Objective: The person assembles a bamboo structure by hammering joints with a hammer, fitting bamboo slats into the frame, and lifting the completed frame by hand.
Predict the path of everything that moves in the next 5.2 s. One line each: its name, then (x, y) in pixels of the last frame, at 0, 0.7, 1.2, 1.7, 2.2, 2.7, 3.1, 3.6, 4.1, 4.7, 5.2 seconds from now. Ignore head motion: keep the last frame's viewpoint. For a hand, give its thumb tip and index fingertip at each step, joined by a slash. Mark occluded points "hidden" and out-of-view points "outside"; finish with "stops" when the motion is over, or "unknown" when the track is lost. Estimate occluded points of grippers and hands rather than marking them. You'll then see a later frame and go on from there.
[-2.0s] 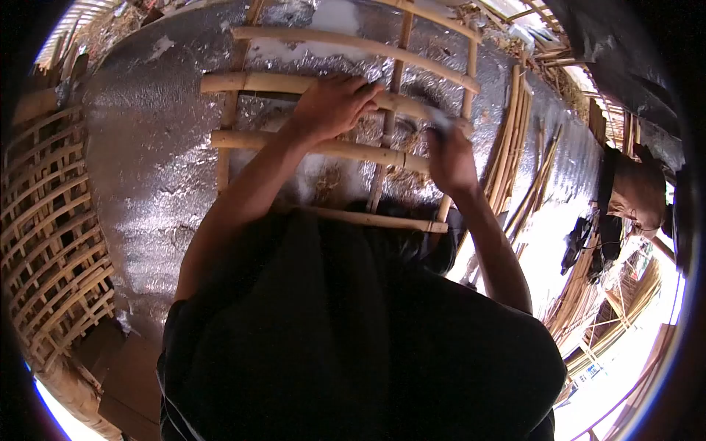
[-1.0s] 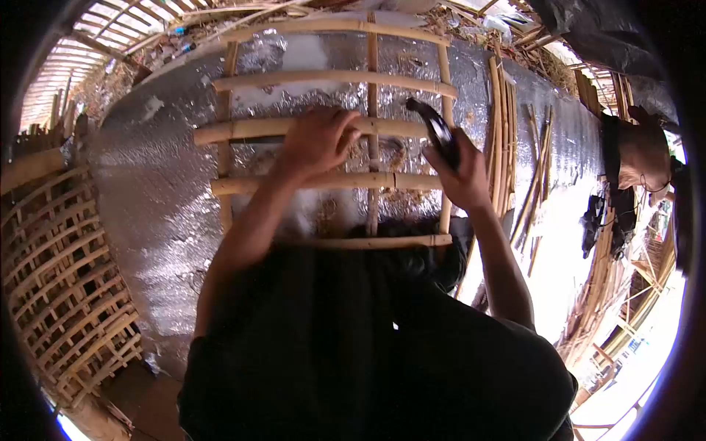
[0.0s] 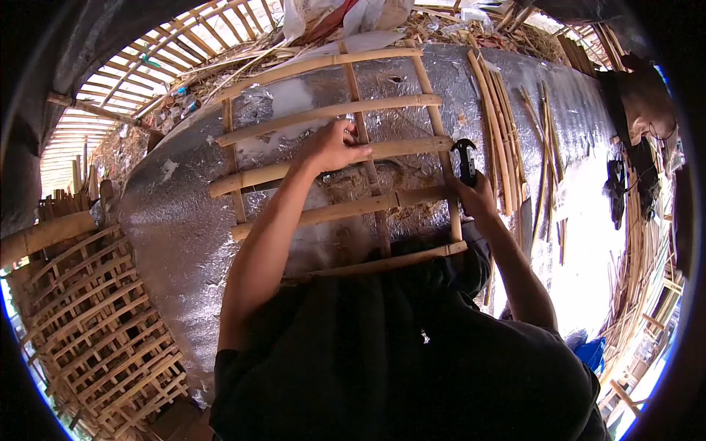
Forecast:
black claw hammer: (467, 163) (468, 165) (469, 173) (455, 171) (499, 225) (514, 302) stops
bamboo slat frame: (342, 163) (344, 165) (342, 166) (337, 165) (341, 162) (355, 163) (355, 161) (355, 163) (337, 164) (321, 163) (320, 165)
long dark machete blade: (265, 186) (267, 188) (292, 147) (272, 157) stops
left hand: (371, 150)/(353, 135) (355, 177)/(342, 151) (353, 172)/(347, 151) (339, 125)/(332, 111) (349, 113)/(341, 106) (346, 114)/(341, 107) (346, 114)/(343, 108) (345, 114)/(341, 108) (347, 113)/(348, 107) (342, 118)/(343, 109) (342, 117)/(344, 108)
right hand: (449, 177)/(455, 179) (447, 180)/(452, 183) (445, 187)/(451, 188) (441, 183)/(454, 178) (489, 228)/(496, 219) (518, 237)/(521, 234) (514, 239)/(517, 239) (522, 244)/(524, 237) (487, 170)/(484, 162) (359, 104)/(357, 101) (360, 105)/(358, 102)

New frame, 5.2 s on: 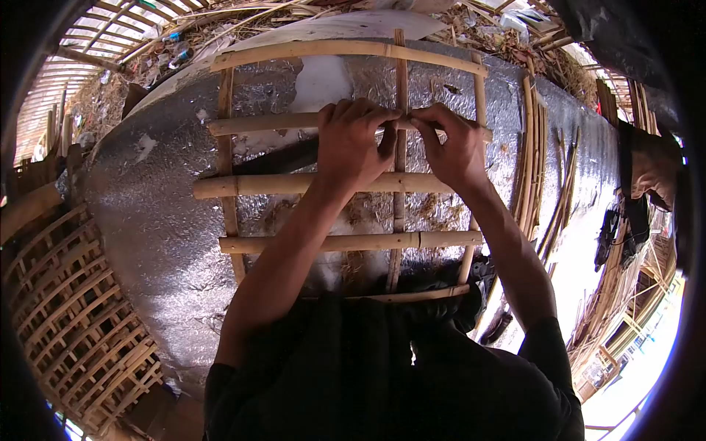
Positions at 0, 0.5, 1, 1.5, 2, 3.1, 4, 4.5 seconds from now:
black claw hammer: (496, 327) (496, 327) (496, 327) (496, 327) (503, 263) (471, 124) (473, 137) (452, 135)
left hand: (391, 127)/(396, 116) (399, 127)/(405, 123) (411, 125)/(407, 119) (410, 123)/(405, 125) (407, 124)/(398, 123) (403, 126)/(396, 123) (394, 128)/(392, 114) (388, 121)/(389, 106)
right hand: (420, 120)/(418, 116) (423, 123)/(420, 118) (420, 124)/(421, 120) (506, 222)/(510, 218) (499, 277)/(503, 266) (462, 155)/(477, 139) (445, 168)/(467, 139) (448, 166)/(460, 150)

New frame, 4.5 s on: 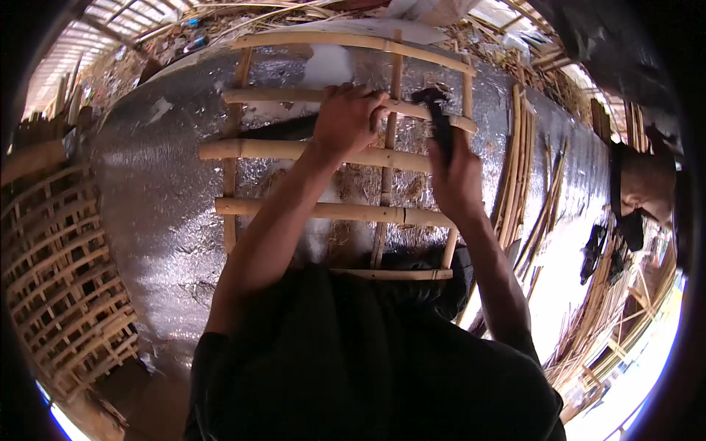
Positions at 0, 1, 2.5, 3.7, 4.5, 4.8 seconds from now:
black claw hammer: (439, 121) (421, 128) (420, 121) (479, 126) (419, 116) (435, 110)
left hand: (382, 104)/(385, 92) (385, 108)/(386, 94) (381, 112)/(383, 97) (365, 110)/(380, 94) (365, 118)/(379, 91) (364, 109)/(380, 86)
right hand: (432, 142)/(444, 130) (422, 147)/(431, 138) (419, 143)/(430, 133) (450, 134)/(462, 125) (429, 134)/(439, 120) (441, 123)/(444, 112)

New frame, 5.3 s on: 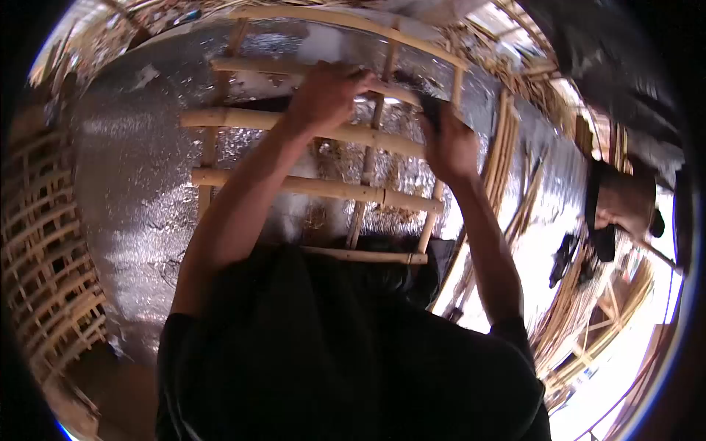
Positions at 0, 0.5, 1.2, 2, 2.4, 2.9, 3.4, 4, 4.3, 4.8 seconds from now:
black claw hammer: (428, 107) (442, 123) (487, 116) (404, 118) (454, 102) (452, 112) (411, 131) (407, 120) (406, 137) (406, 103)
bamboo slat frame: (331, 132) (328, 135) (328, 140) (323, 140) (327, 136) (324, 145) stops
left hand: (360, 88)/(374, 70) (360, 88)/(362, 71) (364, 91)/(363, 74) (355, 91)/(358, 77) (355, 91)/(359, 75) (353, 97)/(352, 80) (357, 101)/(354, 87) (353, 98)/(359, 87) (351, 99)/(355, 88) (355, 96)/(359, 83)
right hand: (436, 116)/(439, 113) (424, 133)/(431, 117) (437, 134)/(444, 129) (408, 127)/(420, 123) (426, 118)/(434, 119) (434, 130)/(439, 133) (411, 149)/(426, 141) (424, 136)/(428, 110) (424, 137)/(419, 111) (429, 112)/(430, 90)

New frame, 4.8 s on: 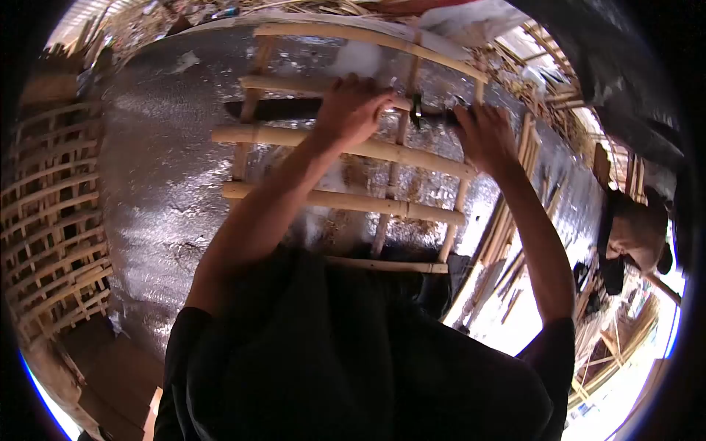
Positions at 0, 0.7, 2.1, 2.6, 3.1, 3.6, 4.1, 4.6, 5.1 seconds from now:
black claw hammer: (435, 117) (412, 146) (427, 119) (475, 95) (434, 120) (516, 119) (484, 100) (473, 147) (450, 117)
right hand: (455, 127)/(458, 106) (389, 163)/(409, 138) (425, 138)/(436, 129) (453, 123)/(469, 114) (442, 136)/(455, 133) (449, 126)/(460, 126) (459, 129)/(464, 125) (463, 150)/(479, 143) (457, 124)/(465, 121)

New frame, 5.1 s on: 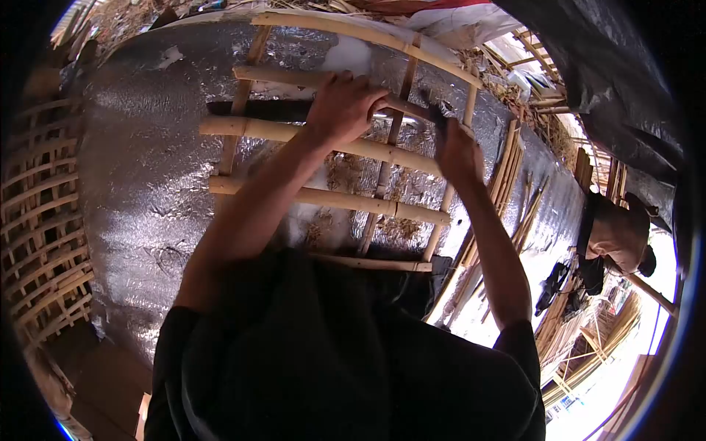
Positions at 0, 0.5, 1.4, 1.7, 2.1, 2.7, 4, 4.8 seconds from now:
black claw hammer: (439, 123) (424, 131) (416, 162) (423, 131) (455, 132) (436, 139) (411, 147) (415, 147)
bamboo slat frame: (341, 144) (341, 145) (342, 145) (343, 143) (342, 143) (339, 143) (351, 139) (357, 135)
right hand: (446, 131)/(455, 128) (434, 151)/(444, 141) (437, 161)/(443, 145) (443, 154)/(443, 130) (450, 146)/(463, 124) (435, 152)/(442, 135) (424, 160)/(421, 135) (430, 144)/(432, 121)

